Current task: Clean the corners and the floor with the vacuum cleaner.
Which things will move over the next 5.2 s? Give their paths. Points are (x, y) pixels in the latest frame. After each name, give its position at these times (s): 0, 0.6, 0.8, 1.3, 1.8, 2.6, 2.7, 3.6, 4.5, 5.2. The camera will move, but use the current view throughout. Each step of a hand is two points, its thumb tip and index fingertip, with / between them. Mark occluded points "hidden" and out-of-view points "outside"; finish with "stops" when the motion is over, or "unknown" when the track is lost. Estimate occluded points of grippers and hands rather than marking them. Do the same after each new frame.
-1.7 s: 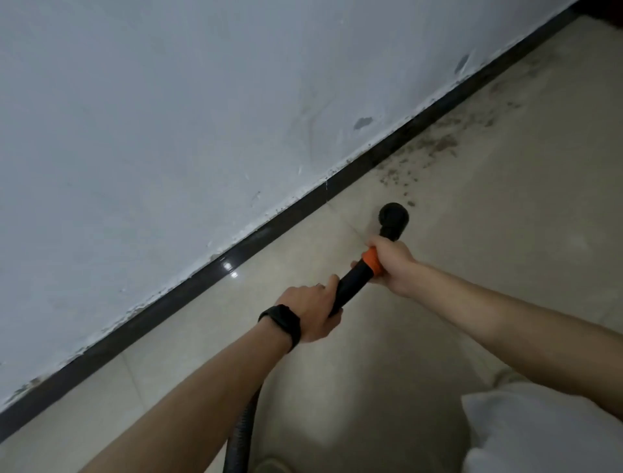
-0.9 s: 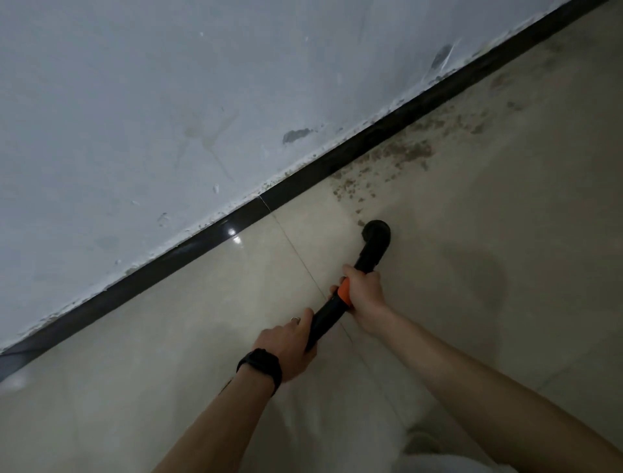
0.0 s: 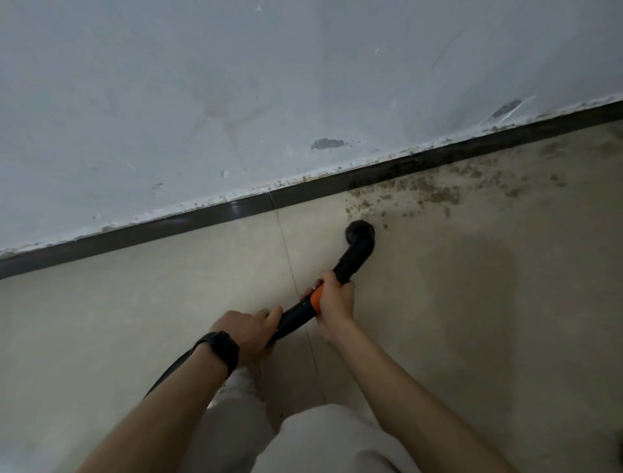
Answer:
black vacuum hose wand with brush nozzle: (313, 302) (312, 275) (310, 271) (280, 270) (320, 312) (327, 279) (326, 274) (302, 264) (347, 303) (353, 276)
left hand: (276, 334)/(276, 312) (279, 306)/(276, 284) (279, 302)/(276, 282) (252, 309)/(248, 289) (282, 338)/(284, 313) (295, 306)/(294, 288) (294, 303)/(293, 285) (275, 298)/(272, 281) (310, 320)/(313, 304) (317, 298)/(320, 285)
right hand: (318, 279)/(326, 278) (316, 251)/(324, 249) (315, 247)/(323, 244) (279, 243)/(288, 246) (328, 287)/(334, 286) (335, 256)/(343, 254) (334, 252)/(342, 250) (306, 239)/(313, 240) (363, 277)/(366, 281) (365, 251)/(371, 254)

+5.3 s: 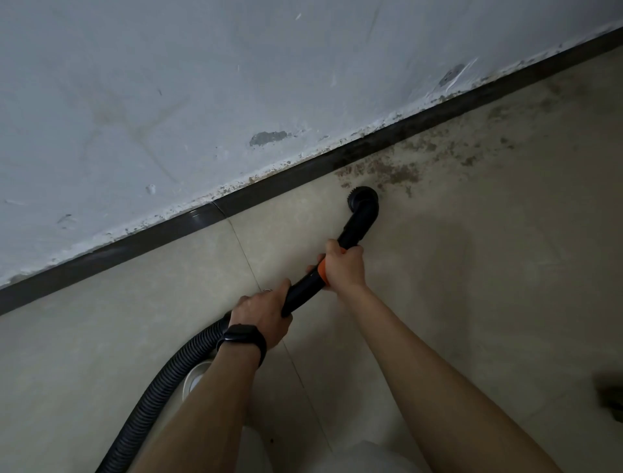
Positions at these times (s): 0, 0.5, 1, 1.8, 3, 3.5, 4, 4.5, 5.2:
black vacuum hose wand with brush nozzle: (320, 272) (315, 255) (284, 264) (339, 299) (336, 241) (321, 241) (257, 271) (356, 299) (385, 264)
left hand: (287, 304)/(288, 290) (285, 290)/(283, 278) (259, 310)/(258, 295) (296, 326)/(301, 311) (303, 278)/(305, 265) (288, 283)/(289, 271) (229, 322)/(227, 305) (313, 331)/(317, 316) (345, 299)/(348, 286)
right hand: (328, 244)/(335, 244) (318, 227)/(323, 229) (284, 232)/(298, 237) (352, 272)/(356, 277) (338, 215)/(343, 222) (320, 216)/(326, 222) (258, 241)/(274, 246) (366, 269)/(368, 278) (388, 239)/(387, 244)

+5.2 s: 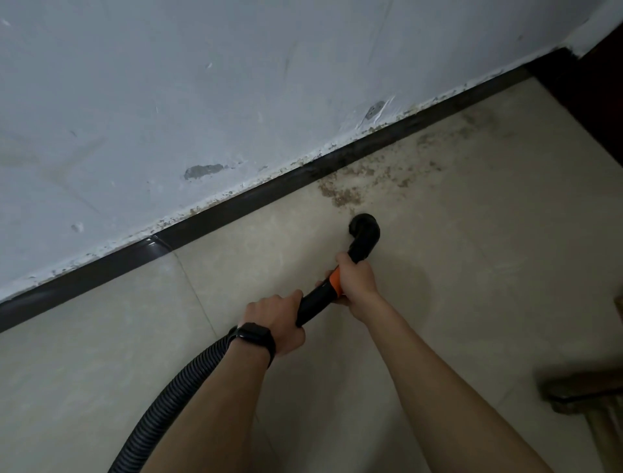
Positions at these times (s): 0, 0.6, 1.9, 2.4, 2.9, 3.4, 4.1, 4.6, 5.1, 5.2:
black vacuum hose wand with brush nozzle: (333, 284) (323, 266) (302, 244) (252, 273) (55, 323) hidden hidden hidden hidden hidden
left hand: (296, 323)/(297, 309) (288, 307)/(291, 293) (273, 288)/(272, 276) (225, 330)/(222, 317) outside unknown
right hand: (335, 259)/(335, 265) (323, 243)/(323, 247) (301, 224)/(302, 228) (251, 245)/(254, 255) (34, 289)/(68, 291) unknown

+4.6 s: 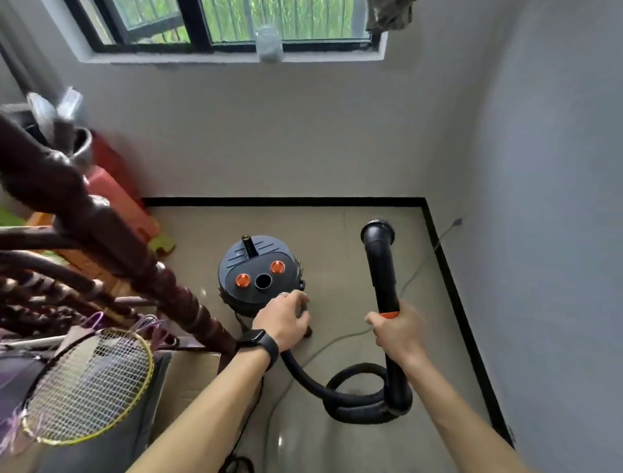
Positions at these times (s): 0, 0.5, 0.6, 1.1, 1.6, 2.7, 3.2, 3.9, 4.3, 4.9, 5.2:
black vacuum hose wand with brush nozzle: (389, 313) (329, 218) (319, 212) (289, 229) (286, 247) (497, 275) (544, 408) (500, 455) outside hidden hidden
gray vacuum canister with orange knobs: (261, 280) (261, 280) (261, 280) (261, 280) (265, 293) (331, 318) (372, 390) (348, 405) (379, 440) stops
left hand: (307, 311)/(309, 301) (265, 229)/(264, 227) (256, 225)/(255, 224) (249, 240)/(241, 244) (254, 245)/(246, 248) (345, 274)/(328, 282) (394, 340)/(378, 346) (377, 364)/(361, 365) (451, 437)/(456, 429) unknown
right hand: (366, 316)/(375, 319) (321, 224)/(325, 226) (311, 218)/(315, 219) (283, 233)/(287, 237) (276, 250)/(283, 252) (479, 272)/(484, 276) (524, 391)/(536, 396) (482, 437)/(489, 445) outside unknown

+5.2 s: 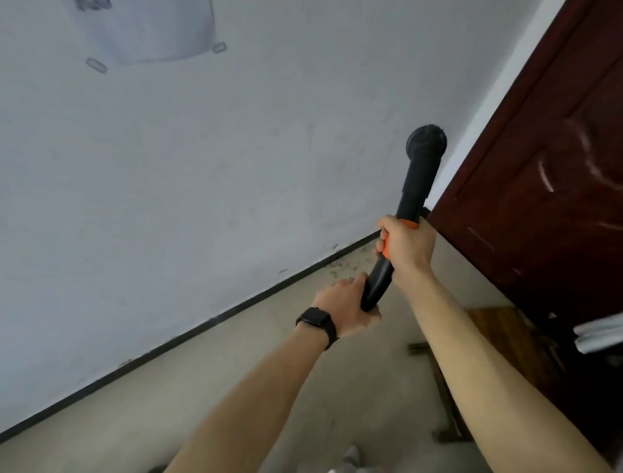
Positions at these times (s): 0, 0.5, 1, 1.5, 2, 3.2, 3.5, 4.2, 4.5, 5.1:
black vacuum hose wand with brush nozzle: (395, 242) (424, 201) (396, 231) (385, 264) (355, 296) (333, 294) (329, 291) (335, 296) (345, 297) (345, 296)
left hand: (378, 310)/(366, 293) (394, 247)/(388, 235) (378, 263)/(372, 256) (379, 286)/(371, 281) (350, 319)/(345, 313) (328, 316)/(324, 312) (326, 315)/(321, 311) (339, 318)/(327, 318) (341, 319)/(332, 315) (336, 319)/(332, 312)
right hand: (377, 225)/(387, 226) (417, 177)/(424, 184) (390, 221)/(393, 226) (378, 254)/(381, 259) (350, 292)/(352, 293) (328, 289)/(331, 289) (323, 286)/(326, 286) (332, 290)/(334, 291) (344, 290)/(345, 291) (343, 289)/(344, 290)

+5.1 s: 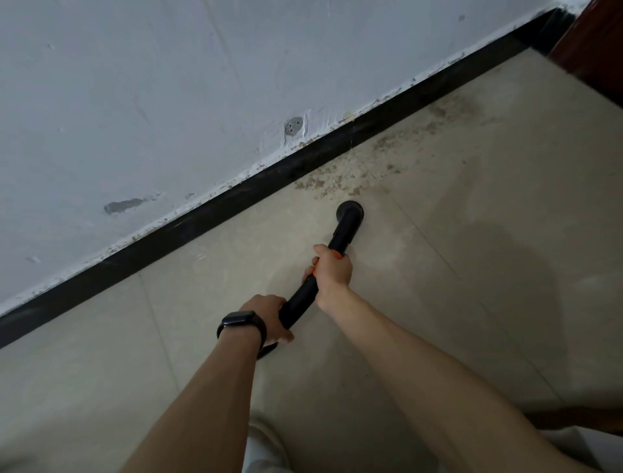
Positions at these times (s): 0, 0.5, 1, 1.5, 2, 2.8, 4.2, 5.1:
black vacuum hose wand with brush nozzle: (320, 270) (301, 259) (289, 243) (249, 266) (326, 256) (346, 254) (313, 226) (331, 254)
left hand: (291, 335)/(284, 314) (286, 324)/(273, 313) (276, 301)/(264, 294) (234, 319)/(223, 313) (302, 313)/(289, 300) (319, 308)/(309, 291) (298, 275)/(287, 267) (305, 299)/(295, 285)
right hand: (312, 251)/(318, 252) (290, 245)/(295, 247) (276, 227)/(280, 231) (238, 249)/(245, 250) (313, 245)/(321, 248) (332, 247)/(341, 249) (303, 223)/(311, 223) (323, 236)/(333, 247)

